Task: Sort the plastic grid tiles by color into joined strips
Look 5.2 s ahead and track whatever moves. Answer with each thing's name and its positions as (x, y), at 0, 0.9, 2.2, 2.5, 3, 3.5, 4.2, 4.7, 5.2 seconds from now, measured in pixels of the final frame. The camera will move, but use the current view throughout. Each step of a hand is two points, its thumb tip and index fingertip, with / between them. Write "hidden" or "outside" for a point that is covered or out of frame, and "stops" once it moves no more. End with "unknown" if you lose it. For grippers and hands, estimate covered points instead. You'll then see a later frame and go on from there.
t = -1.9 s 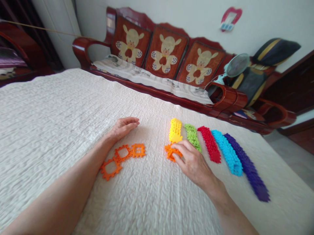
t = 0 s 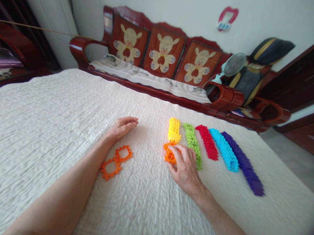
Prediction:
orange open frame tile: (123, 154) (124, 157) (182, 172) (179, 174) (182, 174) (183, 173) (196, 169) (195, 169) (188, 171)
orange open frame tile: (111, 168) (120, 164) (155, 172) (155, 173) (157, 173) (159, 169) (173, 158) (174, 158) hidden
left hand: (137, 123)/(138, 121) (134, 120)/(134, 118) (159, 160)/(160, 157) (159, 171)/(158, 157) (159, 178)/(161, 175) (162, 170)/(160, 164) (179, 162)/(172, 145) (179, 162)/(171, 145) (180, 169)/(181, 163)
right hand: (171, 159)/(168, 147) (129, 157)/(123, 151) (184, 178)/(187, 164) (175, 175)/(183, 163) (179, 175)/(184, 163) (180, 174)/(184, 162) (191, 172)/(199, 161) (190, 172)/(198, 161) (186, 176)/(196, 163)

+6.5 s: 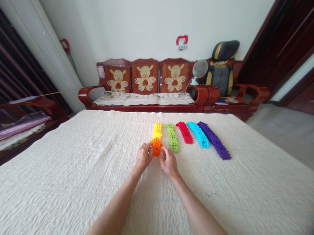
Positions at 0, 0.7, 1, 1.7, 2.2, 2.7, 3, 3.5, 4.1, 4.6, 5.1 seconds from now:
left hand: (151, 148)/(153, 145) (137, 155)/(141, 152) (135, 162)/(138, 158) (135, 160)/(139, 160) (134, 160)/(138, 158) (136, 161)/(139, 160) (136, 161)/(139, 161) (137, 161)/(139, 159) (137, 161)/(139, 159) (135, 161)/(138, 158) (137, 159)/(137, 153)

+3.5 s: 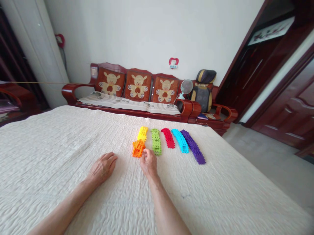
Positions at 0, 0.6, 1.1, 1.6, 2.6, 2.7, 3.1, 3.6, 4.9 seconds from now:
stack of orange tiles: (138, 149) (138, 149) (138, 149) (138, 149) (140, 149) (140, 150) (142, 149) (70, 135) (42, 143)
left hand: (115, 160)/(118, 160) (116, 161)/(118, 159) (114, 161)/(118, 158) (116, 159)/(117, 153) (143, 150)/(141, 142) (142, 150)/(141, 142) (142, 151)/(141, 142) (80, 134)/(73, 131) (143, 141)/(138, 131)
right hand: (144, 157)/(143, 151) (144, 156)/(143, 150) (143, 155)/(145, 147) (144, 155)/(146, 147) (143, 156)/(146, 145) (143, 156)/(146, 145) (141, 156)/(145, 146) (142, 157)/(143, 149) (141, 126)/(141, 125)

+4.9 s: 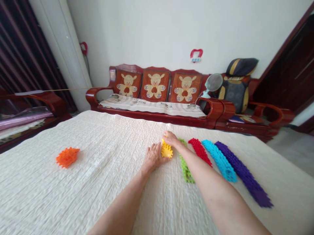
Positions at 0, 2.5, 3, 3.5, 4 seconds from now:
stack of yellow tiles: (167, 149) (84, 155) stops
stack of green tiles: (186, 165) (184, 158) (181, 155) (180, 152) (179, 155)
left hand: (168, 158)/(161, 143) (115, 156)/(115, 146) (147, 146)/(151, 141) (153, 141)/(152, 138) (185, 141)/(186, 138)
right hand: (164, 136)/(163, 134) (187, 167)/(190, 152) (186, 174)/(189, 158) (185, 167)/(189, 153) (184, 168)/(190, 154)

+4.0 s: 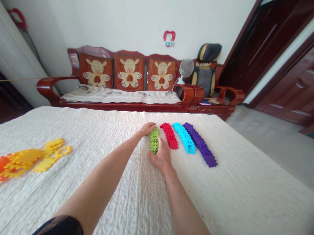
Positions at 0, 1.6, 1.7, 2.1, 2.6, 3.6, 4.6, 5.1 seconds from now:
stack of green tiles: (154, 140) (38, 143) (41, 146) (52, 146) stops
stack of red tiles: (170, 135) (170, 135) (170, 135) (170, 135) (169, 134) (169, 139) (66, 149) outside
right hand: (152, 151)/(158, 137) (16, 137)/(23, 135) (27, 142)/(31, 137) (98, 160)/(93, 154) (170, 149)/(173, 139) (170, 147)/(176, 137) (57, 157)/(66, 141) (12, 163)/(9, 151)

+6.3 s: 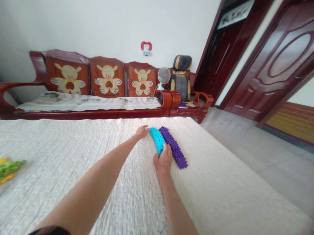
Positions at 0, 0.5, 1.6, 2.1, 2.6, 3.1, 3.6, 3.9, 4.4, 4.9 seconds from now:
stack of light blue tiles: (158, 140) (158, 141) (125, 159) (28, 170) outside outside outside outside hidden hidden
stack of purple tiles: (174, 147) (174, 147) (174, 147) (174, 147) (174, 147) (174, 147) (170, 144) (169, 142) (170, 143) (173, 145)
left hand: (148, 125)/(146, 123) (158, 130)/(159, 130) (112, 151)/(115, 152) outside outside outside (104, 152)/(108, 149) (139, 142)/(139, 139) (164, 128)/(164, 127) (173, 134)/(173, 133)
right hand: (159, 154)/(163, 143) (160, 154)/(163, 143) (120, 167)/(127, 152) outside/(23, 161) outside (23, 182)/(21, 171) (174, 161)/(185, 151) (171, 155)/(178, 145) (174, 156)/(179, 147) (174, 153)/(181, 145)

